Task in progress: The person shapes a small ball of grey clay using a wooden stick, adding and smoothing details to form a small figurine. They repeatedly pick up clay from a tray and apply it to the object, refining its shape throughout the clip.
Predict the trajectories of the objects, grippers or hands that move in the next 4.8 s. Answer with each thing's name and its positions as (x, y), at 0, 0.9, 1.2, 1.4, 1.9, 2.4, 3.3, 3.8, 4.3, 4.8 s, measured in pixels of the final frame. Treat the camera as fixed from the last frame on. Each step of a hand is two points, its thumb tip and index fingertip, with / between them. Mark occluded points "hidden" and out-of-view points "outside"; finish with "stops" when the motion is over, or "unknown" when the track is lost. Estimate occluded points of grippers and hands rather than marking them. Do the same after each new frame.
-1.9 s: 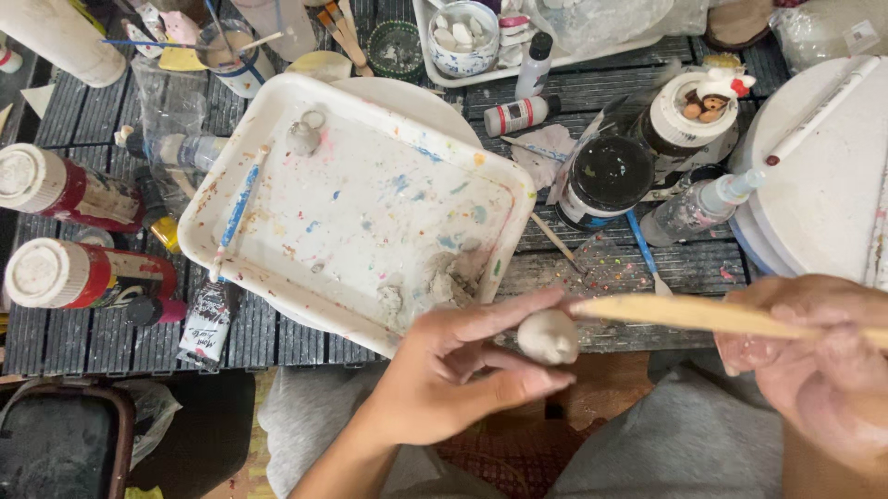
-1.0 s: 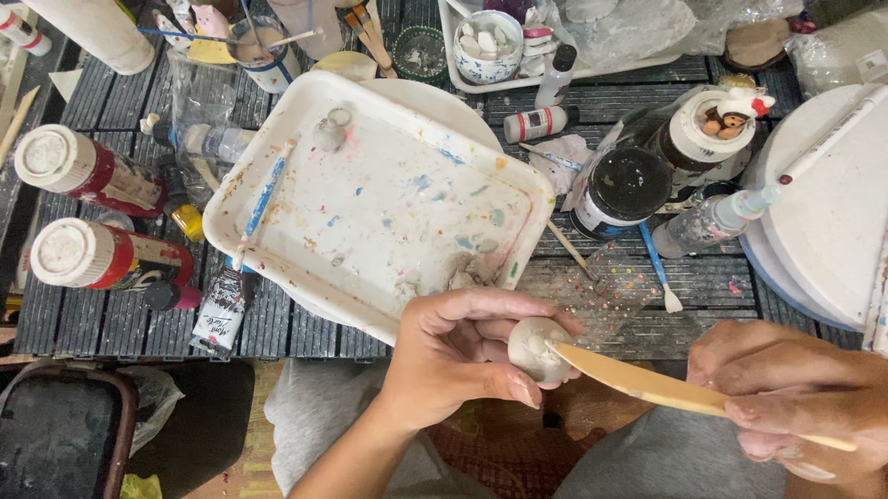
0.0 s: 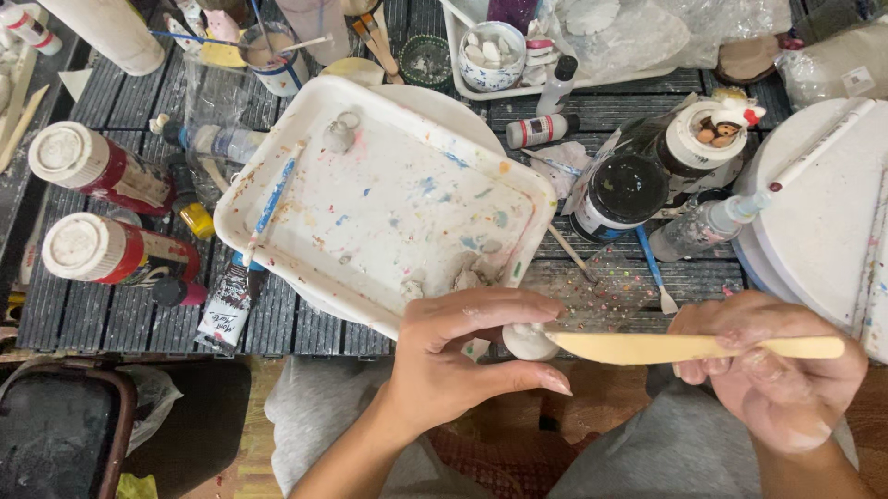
small grey clay figurine: (530, 340) (536, 346) (535, 345) (534, 346) (535, 345) (535, 343) (540, 350) (555, 374) (556, 376) (553, 382)
wooden sculpting knife: (694, 348) (706, 361) (703, 365) (711, 376) (712, 385) (724, 401) (722, 386) (734, 375) (718, 349) (737, 370)
left hand: (556, 387)/(548, 312) (564, 390)/(552, 314) (568, 383)/(548, 313) (566, 385)/(548, 315) (566, 373)/(550, 305) (563, 359)/(547, 302) (556, 362)/(553, 305) (570, 412)/(570, 343) (569, 417)/(573, 343) (555, 436)/(561, 351)
right hand: (760, 355)/(727, 341) (769, 378)/(743, 353) (762, 391)/(731, 362) (768, 399)/(738, 372) (752, 395)/(734, 374) (758, 425)/(715, 413) (779, 403)/(745, 377) (817, 377)/(755, 365) (784, 329)/(742, 336) (827, 358)/(771, 355)

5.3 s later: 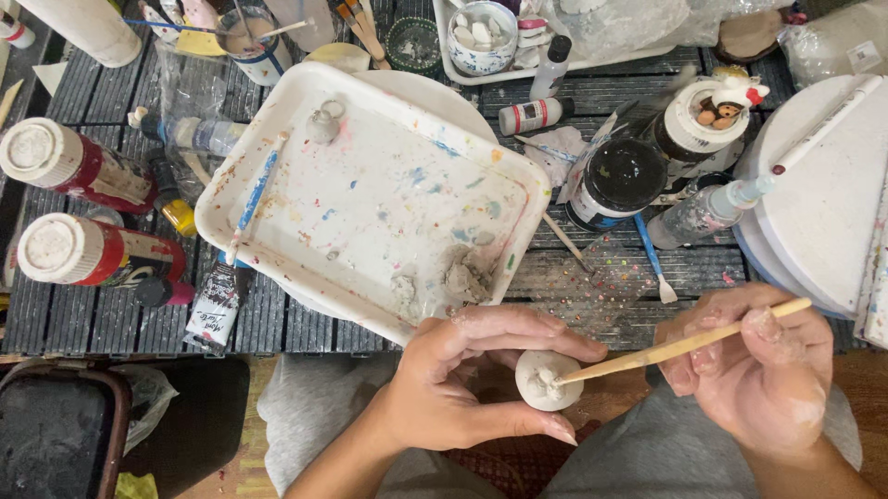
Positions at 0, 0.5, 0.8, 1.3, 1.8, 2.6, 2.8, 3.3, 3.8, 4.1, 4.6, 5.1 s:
small grey clay figurine: (548, 380) (545, 379) (540, 379) (534, 345) (548, 365) (537, 345) (538, 349) (548, 380) (545, 396) (553, 409) stops
wooden sculpting knife: (685, 344) (692, 357) (689, 365) (716, 345) (677, 321) (662, 314) (662, 313) (664, 323) (693, 347) (682, 365) (696, 362) (725, 376)
left hand: (560, 440)/(548, 334) (555, 445)/(545, 327) (549, 443)/(539, 324) (559, 390)/(524, 295) (563, 427)/(543, 306) (565, 397)/(513, 283) (561, 403)/(518, 279) (543, 426)/(532, 284) (524, 433)/(535, 280) (535, 443)/(548, 293) (531, 444)/(545, 298) (548, 449)/(548, 295)
right hand: (766, 316)/(716, 325) (776, 341)/(723, 339) (769, 352)/(720, 345) (799, 320)/(747, 323) (753, 289)/(704, 308) (739, 302)/(697, 316) (732, 299)/(692, 310) (738, 298)/(692, 313) (774, 323)/(727, 321) (760, 342)/(712, 336) (780, 343)/(730, 341) (807, 369)/(752, 361)

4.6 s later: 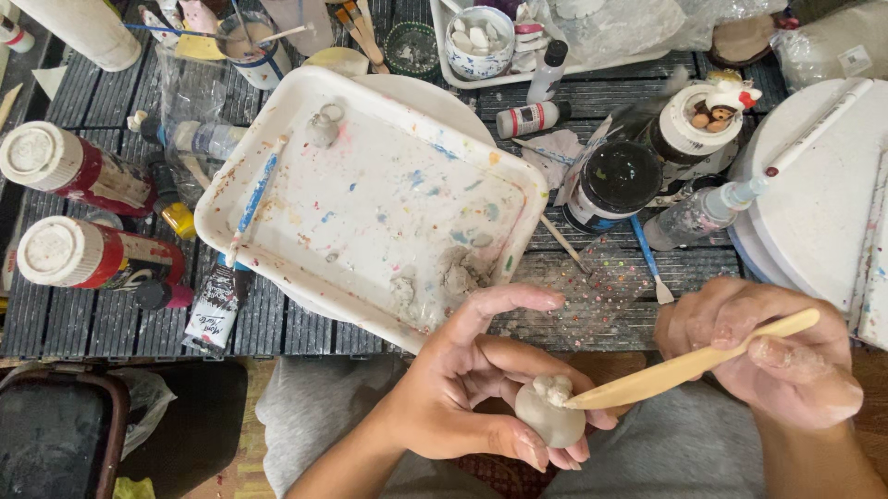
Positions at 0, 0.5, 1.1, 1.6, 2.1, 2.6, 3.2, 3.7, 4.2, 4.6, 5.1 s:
small grey clay figurine: (549, 410) (554, 406) (550, 369) (549, 364) (551, 364) (549, 357) (551, 364) (554, 368) (554, 370) (553, 363) (550, 357)
wooden sculpting knife: (691, 365) (719, 378) (730, 393) (728, 393) (741, 385) (725, 383) (732, 378) (736, 385) (739, 384) (729, 391) (733, 375)
left hand: (529, 446)/(543, 301) (546, 450)/(545, 298) (579, 423)/(523, 305) (579, 409)/(524, 299) (581, 410)/(527, 301) (584, 400)/(525, 309) (581, 409)/(526, 303) (584, 420)/(532, 300) (581, 425)/(531, 307) (581, 413)/(533, 301) (582, 395)/(524, 294)
right hand: (773, 346)/(725, 344) (799, 371)/(746, 363) (819, 422)/(790, 413) (800, 424)/(770, 415) (833, 409)/(787, 409) (801, 399)/(757, 377) (806, 387)/(760, 375) (813, 399)/(765, 381) (828, 402)/(783, 390) (805, 407)/(773, 398) (801, 398)/(759, 384)

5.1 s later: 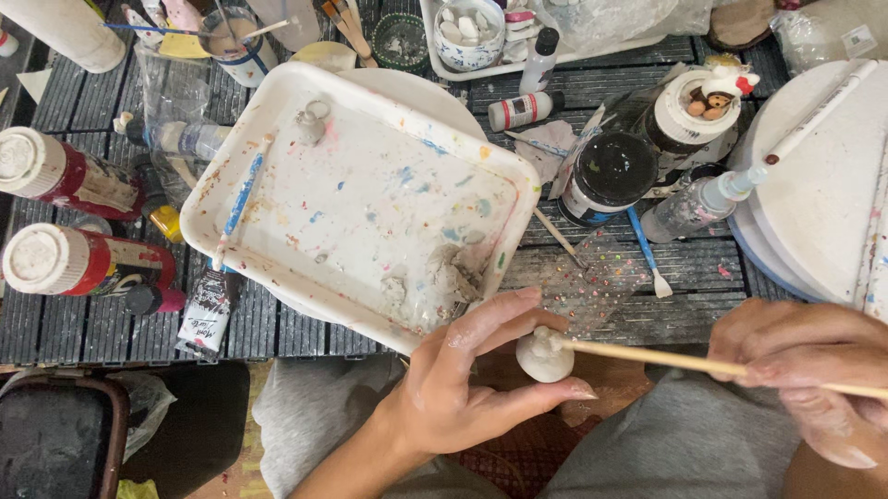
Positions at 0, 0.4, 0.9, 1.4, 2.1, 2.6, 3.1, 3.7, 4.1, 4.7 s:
small grey clay figurine: (544, 355) (554, 368) (555, 375) (552, 377) (541, 378) (535, 376) (538, 379) (537, 378) (536, 376) (549, 393)
wooden sculpting knife: (733, 369) (745, 388) (741, 383) (740, 379) (719, 443) (705, 444) (726, 422) (719, 404) (713, 414) (726, 395)
left hand: (578, 393)/(515, 292) (566, 423)/(539, 295) (566, 424)/(541, 294) (537, 404)/(526, 249) (545, 411)/(458, 312) (544, 397)/(439, 364) (549, 399)/(450, 383) (550, 398)/(461, 380) (549, 398)/(453, 377) (532, 408)/(549, 365)
right hand: (803, 391)/(759, 377) (827, 396)/(789, 391) (834, 403)/(796, 394) (849, 401)/(807, 380) (785, 478)/(771, 452) (764, 467)/(745, 452) (819, 424)/(774, 381) (804, 416)/(761, 404) (813, 442)/(767, 417) (825, 393)/(764, 391)

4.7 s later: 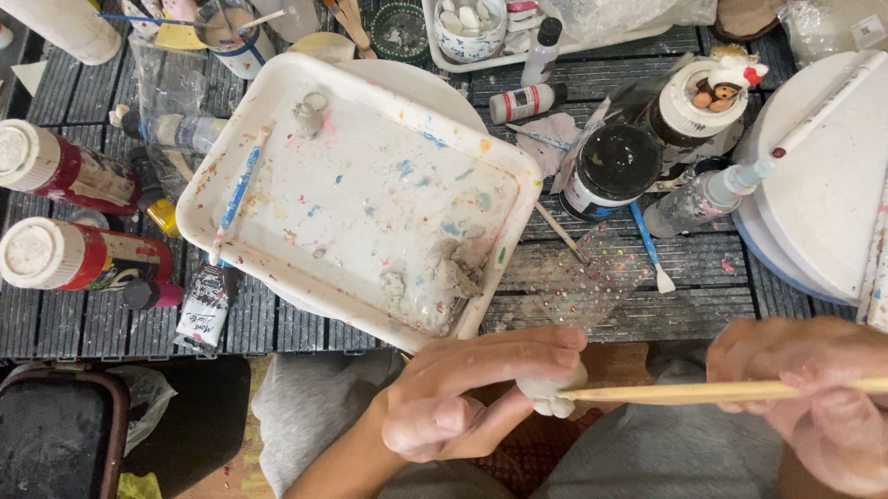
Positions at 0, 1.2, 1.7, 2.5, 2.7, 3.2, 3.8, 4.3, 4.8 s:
small grey clay figurine: (551, 390) (589, 393) (587, 394) (578, 392) (576, 393) (576, 396) (577, 395) (581, 384) (581, 381)
wooden sculpting knife: (728, 391) (757, 354) (756, 353) (750, 372) (737, 366) (730, 360) (753, 356) (741, 370) (747, 347)
left hand: (533, 405)/(551, 362) (577, 409)/(541, 350) (579, 408)/(527, 346) (568, 407)/(485, 337) (569, 408)/(482, 346) (568, 410)/(484, 360) (568, 405)/(491, 371) (571, 397)/(512, 359) (569, 389)/(518, 350)
right hand: (829, 389)/(767, 387) (863, 341)/(805, 338) (835, 333)/(785, 328) (843, 366)/(795, 379) (823, 360)/(779, 368) (821, 353)/(770, 358) (851, 340)/(799, 359) (842, 351)/(767, 356) (844, 317)/(778, 335)

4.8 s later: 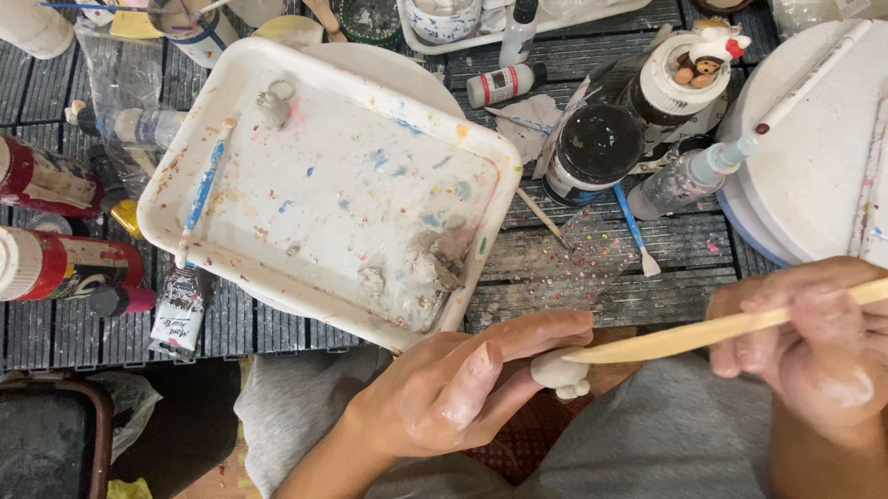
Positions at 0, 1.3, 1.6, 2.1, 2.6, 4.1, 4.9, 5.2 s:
small grey clay figurine: (561, 371) (539, 370) (529, 366) (532, 369) (528, 378) (499, 349) stops
wooden sculpting knife: (730, 327) (734, 355) (726, 393) (707, 401) (706, 405) (685, 366) (675, 340) (677, 357)
left hand: (552, 378)/(489, 346) (540, 407)/(402, 237) (534, 410)/(404, 237) (532, 394)/(396, 270) (527, 394)/(386, 286) (522, 374)/(362, 273) stops
right hand: (825, 294)/(760, 314) (879, 358)/(807, 339) (862, 411)/(773, 411) (805, 418)/(726, 424) (818, 414)/(734, 411) (791, 376)/(733, 352) (768, 343)/(724, 339) (772, 346)/(730, 338)

